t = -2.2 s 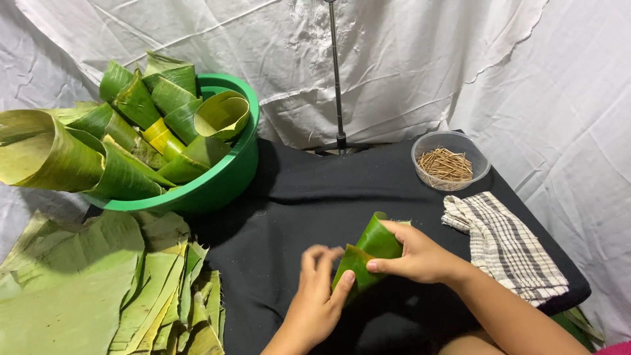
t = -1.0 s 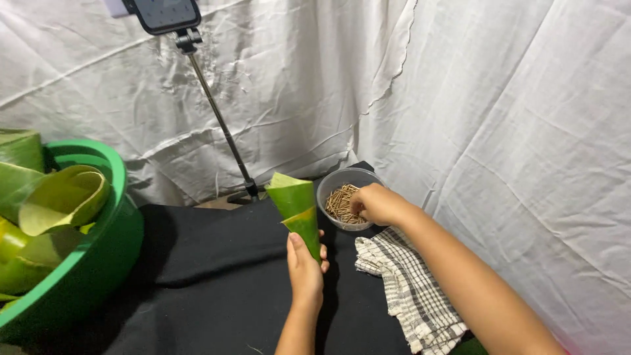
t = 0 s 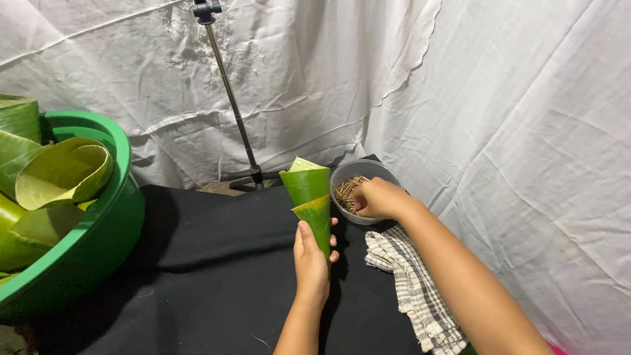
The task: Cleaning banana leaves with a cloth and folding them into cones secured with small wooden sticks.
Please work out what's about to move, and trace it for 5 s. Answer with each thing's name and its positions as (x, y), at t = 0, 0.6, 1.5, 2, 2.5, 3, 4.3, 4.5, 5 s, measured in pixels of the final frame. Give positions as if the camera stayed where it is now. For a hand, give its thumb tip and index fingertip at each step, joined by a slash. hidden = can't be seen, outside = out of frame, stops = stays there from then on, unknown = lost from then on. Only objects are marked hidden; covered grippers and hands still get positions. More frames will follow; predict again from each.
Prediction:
banana leaf cone with yellow edge: (311, 202) (306, 203) (303, 205) (310, 207) (315, 203) (318, 205) (330, 201) (314, 221) (174, 196)
small wooden stick: (353, 202) (361, 196) (330, 216) (335, 214) (331, 218) (337, 214) hidden hidden hidden
left hand: (298, 221)/(323, 214) (296, 221)/(321, 214) (302, 223)/(320, 210) (317, 230)/(325, 207) (324, 228)/(313, 205) (321, 227)/(318, 205) (292, 224)/(274, 219) (305, 231)/(287, 202) (200, 222)/(160, 186)
right hand: (364, 214)/(362, 210) (364, 199)/(365, 203) (334, 224)/(333, 218) (342, 219)/(336, 219) (338, 214)/(335, 216) (344, 215)/(339, 214) (340, 235)/(342, 220) (319, 243)/(319, 235) (236, 210)/(224, 203)

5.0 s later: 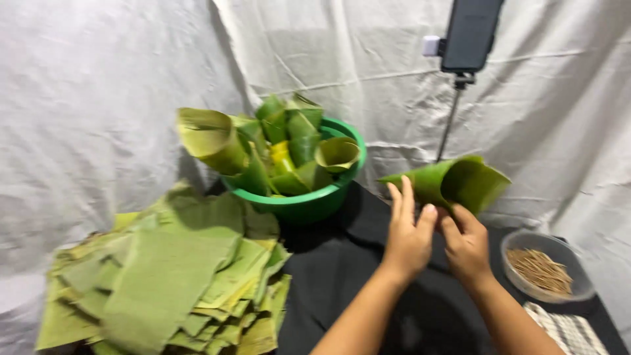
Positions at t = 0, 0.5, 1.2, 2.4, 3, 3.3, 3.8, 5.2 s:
banana leaf cone with yellow edge: (449, 184) (310, 168) stops
small pale banana leaf sheet: hidden hidden hidden hidden hidden (219, 320) (224, 319) (366, 325)
stack of banana leaf sheets: (173, 276) (173, 276) (173, 276) (173, 276) (171, 279) (173, 271) (173, 270) (157, 298)
left hand: (432, 211)/(407, 178) (297, 196)/(289, 179) (248, 314)/(231, 272) (229, 309)/(216, 299) (243, 337)/(220, 280) (192, 288)/(190, 275) (193, 284)/(181, 276) outside/(341, 328)
right hand: (440, 217)/(433, 208) (308, 188)/(309, 172) (261, 298)/(262, 291) (242, 316)/(241, 297) (249, 283)/(239, 277) (237, 254)/(231, 234) (223, 351)/(208, 327) (428, 348)/(416, 333)

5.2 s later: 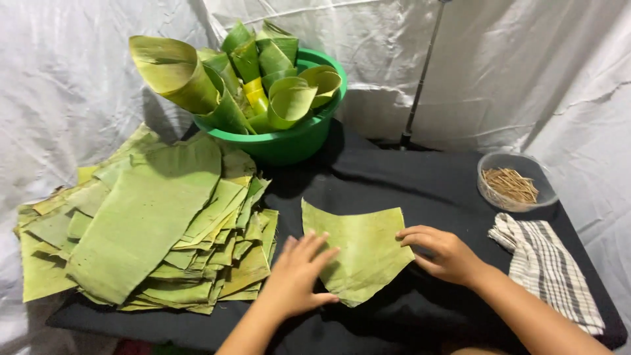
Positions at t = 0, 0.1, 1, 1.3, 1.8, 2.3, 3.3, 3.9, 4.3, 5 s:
large banana leaf sheet with dark marks: hidden hidden (266, 257) (275, 238) (277, 240) (404, 255) (422, 254) (422, 254) (422, 254) (449, 219)
small pale banana leaf sheet: (360, 248) (367, 235) (205, 200) stops
checkered cloth: (544, 268) (544, 268) (544, 268) (544, 268) (544, 268) (544, 268) (501, 222) (468, 240) (571, 254) (602, 258)
left hand: (334, 300)/(337, 247) (337, 274)/(340, 256) (236, 274)/(231, 235) (280, 280)/(278, 252) (281, 266)/(272, 242) (321, 254)/(313, 231) (388, 280)/(372, 245) (382, 288)/(365, 250) (390, 285)/(395, 283) (368, 234)/(338, 210)
right hand: (416, 257)/(405, 246) (408, 245)/(399, 237) (285, 224)/(285, 208) (284, 228)/(286, 218) (286, 227)/(280, 227) (466, 207)/(462, 214) (489, 215)/(485, 203) (439, 242)/(437, 215) (542, 258)/(516, 230) (521, 207)/(511, 207)

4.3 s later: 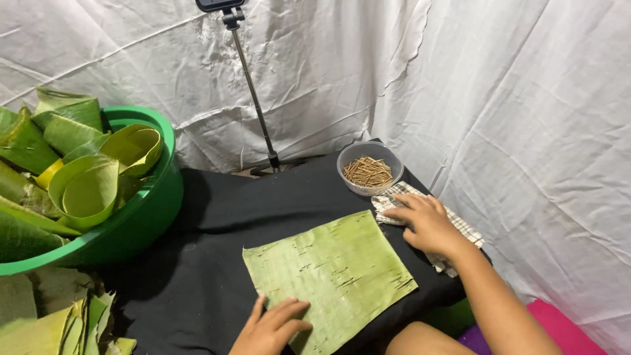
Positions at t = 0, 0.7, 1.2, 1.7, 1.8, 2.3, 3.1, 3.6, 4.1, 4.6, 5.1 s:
large banana leaf sheet with dark marks: (330, 276) (304, 266) (305, 275) (305, 275) (305, 275) (305, 275) (297, 318) (287, 307) (293, 259) (271, 303) (264, 312)
checkered cloth: (429, 225) (445, 226) (431, 225) (272, 290) (270, 291) (391, 245) (427, 233) stops
left hand: (300, 337)/(306, 329) (244, 308)/(192, 304) (279, 334)/(265, 291) (284, 336)/(259, 295) (280, 340)/(260, 302) (288, 337)/(263, 293) outside/(276, 344) (280, 344)/(275, 342) (235, 336)/(213, 268) (246, 295)/(268, 300) (243, 294)/(268, 298)
right hand: (413, 234)/(386, 217) (375, 205)/(368, 207) (426, 233)/(422, 208) (269, 293)/(260, 260) (267, 306)/(251, 272) (396, 242)/(380, 225) (390, 285)/(362, 268) (387, 257)/(377, 251) (342, 165)/(332, 162) (315, 220)/(310, 215) (312, 251)/(308, 245)

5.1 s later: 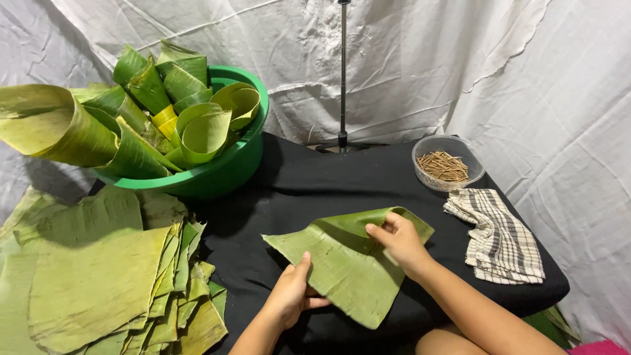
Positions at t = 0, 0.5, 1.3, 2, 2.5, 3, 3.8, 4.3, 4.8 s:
large banana leaf sheet with dark marks: (353, 261) (351, 248) (362, 265) (355, 268) (348, 256) (377, 260) (448, 157) (441, 125) (426, 129)
left hand: (305, 254)/(323, 265) (345, 293)/(302, 225) (330, 280)/(344, 242) (334, 302)/(347, 284) (328, 263)/(341, 249) (339, 274)/(345, 295) (366, 196)/(379, 214) (390, 173)/(409, 173) (392, 173)/(412, 175)
right hand: (371, 231)/(367, 225) (373, 261)/(369, 256) (365, 262)/(354, 258) (411, 229)/(367, 249) (360, 284)/(352, 262) (381, 266)/(373, 251) (501, 137)/(492, 137) (454, 150)/(453, 153) (454, 164)/(447, 160)

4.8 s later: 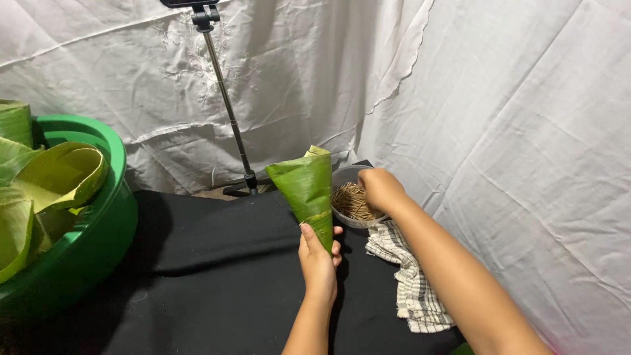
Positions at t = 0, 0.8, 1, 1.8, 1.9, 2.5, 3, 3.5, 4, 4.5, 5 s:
large banana leaf sheet with dark marks: (309, 195) (309, 193) (317, 188) (322, 188) (322, 189) (332, 191) (331, 194) (333, 195) (337, 195) (343, 193) (370, 203)
small wooden stick: (363, 189) (332, 223) (327, 227) (336, 226) (334, 227) (332, 233) (329, 234) (327, 236) hidden hidden hidden
left hand: (301, 224)/(326, 219) (301, 225)/(325, 223) (306, 223)/(325, 221) (310, 221)/(334, 222) (307, 222)/(334, 222) (312, 221)/(346, 217) (313, 224)/(337, 223) (316, 223)/(336, 227) (334, 223)/(336, 226) (355, 235)/(330, 210) (330, 227)/(345, 211)
right hand: (372, 193)/(365, 190) (336, 223)/(341, 215) (332, 227)/(333, 226) (341, 222)/(338, 221) (338, 223)/(335, 222) (336, 230)/(333, 228) (336, 236)/(335, 227) (340, 236)/(340, 226) (352, 220)/(364, 190) (357, 218)/(353, 201) (381, 212)/(428, 163)

